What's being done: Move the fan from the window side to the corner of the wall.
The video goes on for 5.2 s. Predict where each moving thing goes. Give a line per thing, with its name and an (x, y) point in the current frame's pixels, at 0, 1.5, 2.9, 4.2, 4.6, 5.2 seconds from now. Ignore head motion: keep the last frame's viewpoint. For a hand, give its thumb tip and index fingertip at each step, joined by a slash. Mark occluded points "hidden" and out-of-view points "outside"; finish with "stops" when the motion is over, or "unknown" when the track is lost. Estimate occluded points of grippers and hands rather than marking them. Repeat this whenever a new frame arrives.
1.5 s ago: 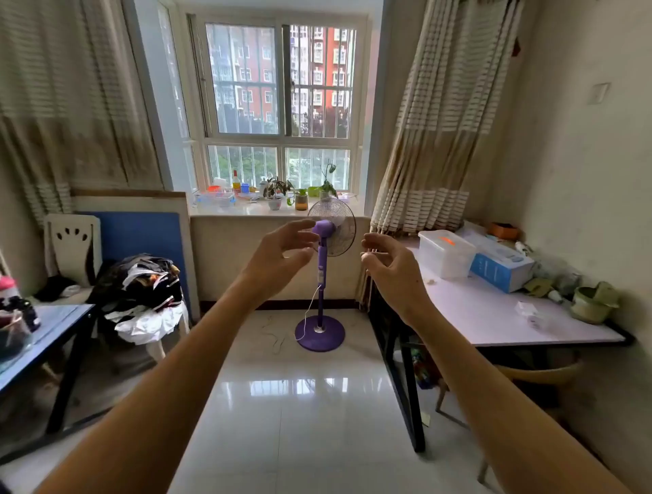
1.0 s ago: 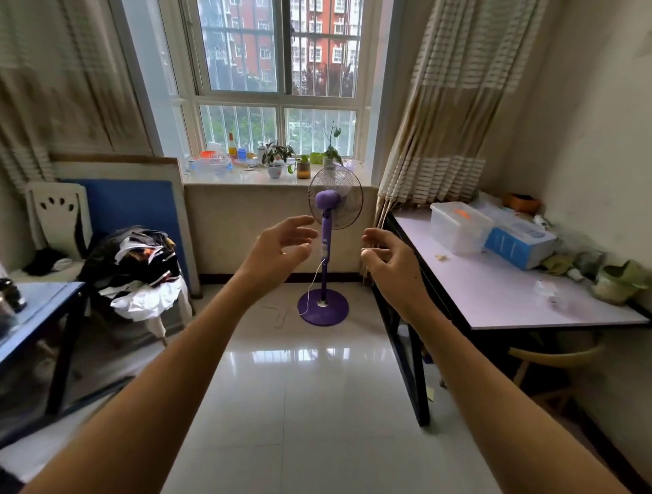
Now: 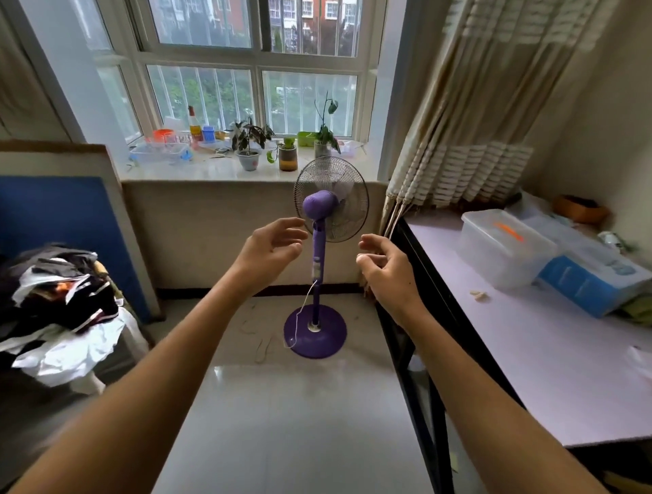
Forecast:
purple pedestal fan: (319, 242) (319, 242) (315, 233) (151, 235) (8, 359) hidden
white power cord: (296, 324) (296, 324) (296, 324) (232, 359) (179, 470) outside
left hand: (298, 247)/(304, 224) (312, 222)/(313, 222) (320, 224)/(317, 219) (145, 214)/(125, 212) outside unknown
right hand: (360, 258)/(359, 239) (335, 226)/(337, 222) (309, 248)/(314, 245) (184, 266)/(176, 256) (83, 391)/(59, 379) outside

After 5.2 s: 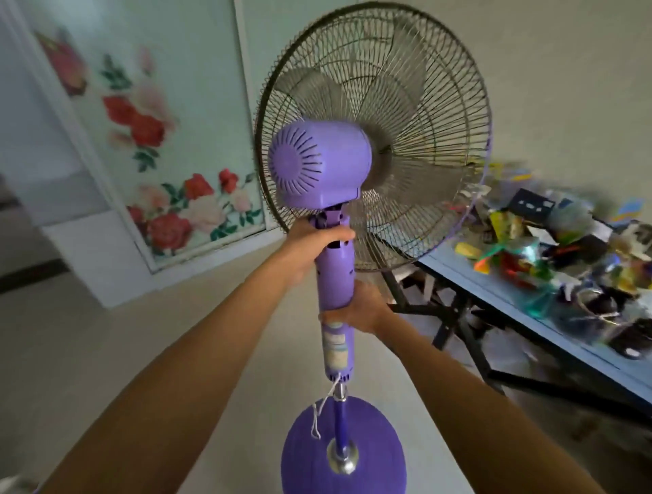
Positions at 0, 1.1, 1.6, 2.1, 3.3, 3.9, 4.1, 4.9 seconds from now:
purple pedestal fan: (335, 263) (245, 141) (271, 121) (307, 113) (360, 145) (365, 147) (364, 150) (357, 151)
white power cord: (317, 412) (247, 258) (269, 217) (290, 193) (335, 201) (337, 205) stops
left hand: (355, 236)/(349, 226) (251, 126)/(249, 118) (274, 107)/(274, 104) (309, 98)/(311, 98) (361, 133)/(366, 132) (368, 133)/(372, 134) (366, 140)/(369, 138) (354, 142)/(359, 143)
right hand: (319, 316)/(332, 297) (241, 173)/(248, 166) (264, 143)/(272, 141) (299, 131)/(308, 131) (351, 155)/(358, 156) (356, 157)/(363, 158) (356, 161)/(363, 161) (352, 159)/(355, 155)

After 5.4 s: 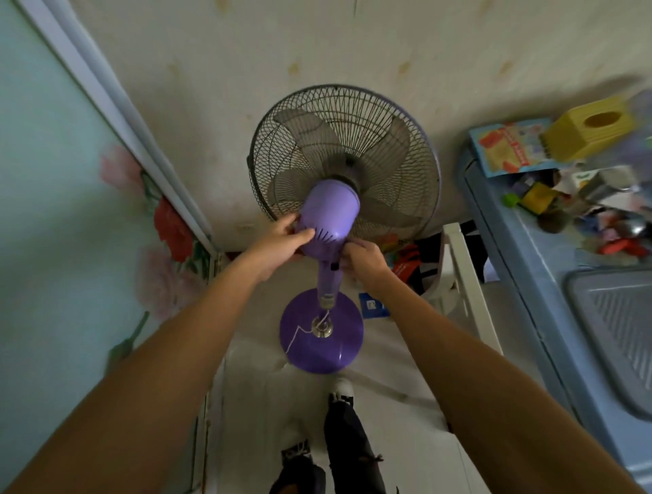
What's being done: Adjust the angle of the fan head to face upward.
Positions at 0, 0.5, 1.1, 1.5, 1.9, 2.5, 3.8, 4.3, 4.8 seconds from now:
purple pedestal fan: (329, 263) (326, 254) (331, 227) (329, 222) (331, 221) (335, 190) (336, 175) (346, 166) (357, 162)
left hand: (312, 231)/(301, 215) (307, 222)/(302, 216) (330, 184)/(329, 208) (327, 182)/(331, 207) (336, 180)/(333, 207) (341, 138)/(343, 164) (343, 122)/(344, 156) (361, 109)/(359, 141) (368, 105)/(366, 137)
right hand: (344, 255)/(335, 256) (333, 226)/(334, 248) (332, 186)/(330, 213) (342, 185)/(331, 220) (345, 189)/(339, 223) (352, 147)/(343, 186) (353, 137)/(337, 162) (371, 123)/(356, 148) (373, 119)/(369, 158)

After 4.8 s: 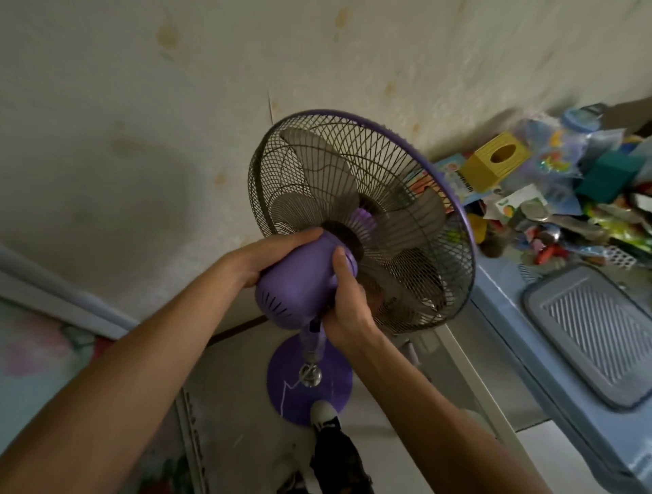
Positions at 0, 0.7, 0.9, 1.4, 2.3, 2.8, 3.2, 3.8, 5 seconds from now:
purple pedestal fan: (324, 285) (328, 280) (326, 282) (324, 290) (329, 275) (334, 287) (326, 291) (320, 298) (318, 275)
left hand: (321, 233)/(324, 253) (337, 228)/(334, 254) (333, 230)/(332, 258) (327, 244)/(324, 263) (331, 232)/(333, 248) (324, 250)/(329, 268) (313, 250)/(320, 269) (304, 260)/(309, 278) (316, 234)/(313, 253)
right hand: (332, 248)/(331, 268) (343, 257)/(336, 269) (344, 258)/(340, 272) (337, 267)/(338, 284) (338, 257)/(347, 274) (337, 272)/(341, 288) (331, 274)/(337, 286) (327, 282)/(319, 286) (334, 253)/(321, 258)

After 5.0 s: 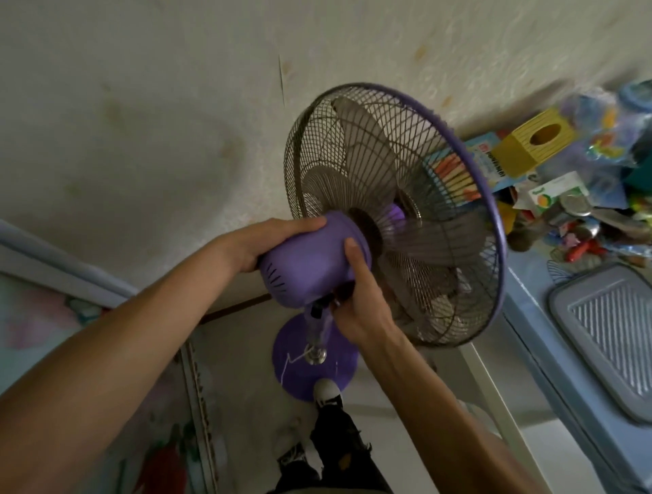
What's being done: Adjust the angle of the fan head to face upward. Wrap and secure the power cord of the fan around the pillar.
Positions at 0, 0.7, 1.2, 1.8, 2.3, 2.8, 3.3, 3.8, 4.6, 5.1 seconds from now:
purple pedestal fan: (326, 270) (325, 281) (322, 280) (320, 299) (329, 296) (325, 271) (325, 274) (327, 274) (330, 266) (334, 266)
left hand: (325, 225)/(322, 243) (325, 225)/(324, 247) (318, 222)/(323, 244) (267, 307)/(276, 301) (296, 336)/(301, 329) (311, 322)/(325, 326) (307, 332)/(324, 318) (333, 344)/(329, 329) stops
right hand: (344, 247)/(330, 250) (338, 276)/(328, 274) (308, 325)/(320, 294) (307, 318)/(319, 306) (310, 323)/(318, 315) (308, 329)/(316, 331) (309, 331)/(317, 318) (315, 324)/(326, 305) (316, 328)/(334, 304) (318, 327)/(337, 305)

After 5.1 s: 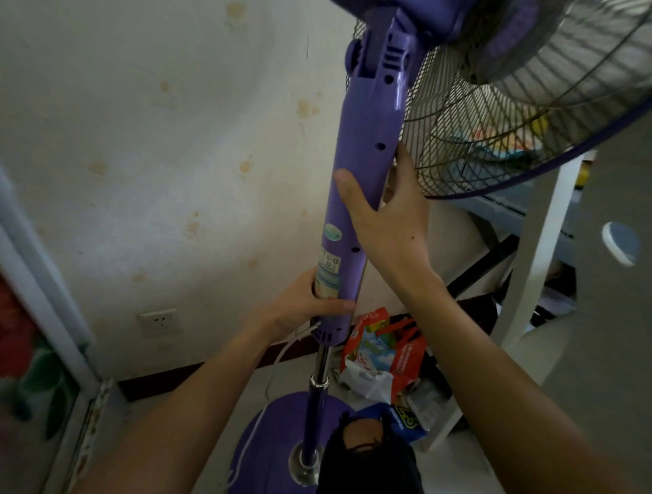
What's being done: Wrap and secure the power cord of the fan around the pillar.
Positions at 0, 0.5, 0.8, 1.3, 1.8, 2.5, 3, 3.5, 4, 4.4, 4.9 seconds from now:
purple pedestal fan: (359, 183) (358, 184) (357, 185) (356, 184) (361, 185) (339, 257) stops
white power cord: (267, 399) (267, 399) (267, 399) (267, 399) (267, 399) (267, 399) (255, 433) (238, 432) (228, 438) (239, 367) (250, 347)
left hand: (353, 304)/(354, 280) (353, 302)/(354, 274) (354, 299)/(353, 272) (349, 285)/(351, 262) (332, 286)/(335, 263) (225, 399)/(236, 387) (247, 473)/(249, 460) (210, 450)/(205, 462) (192, 456)/(191, 465) (212, 369)/(202, 365) (220, 350)/(207, 334)
right hand: (343, 173)/(378, 140) (344, 193)/(380, 161) (344, 198)/(377, 163) (342, 202)/(375, 165) (352, 243)/(380, 216) (281, 409)/(280, 405) (272, 410)/(275, 383) (265, 400)/(258, 408) (270, 394)/(257, 390) (253, 414)/(257, 407) (256, 407)/(245, 410)

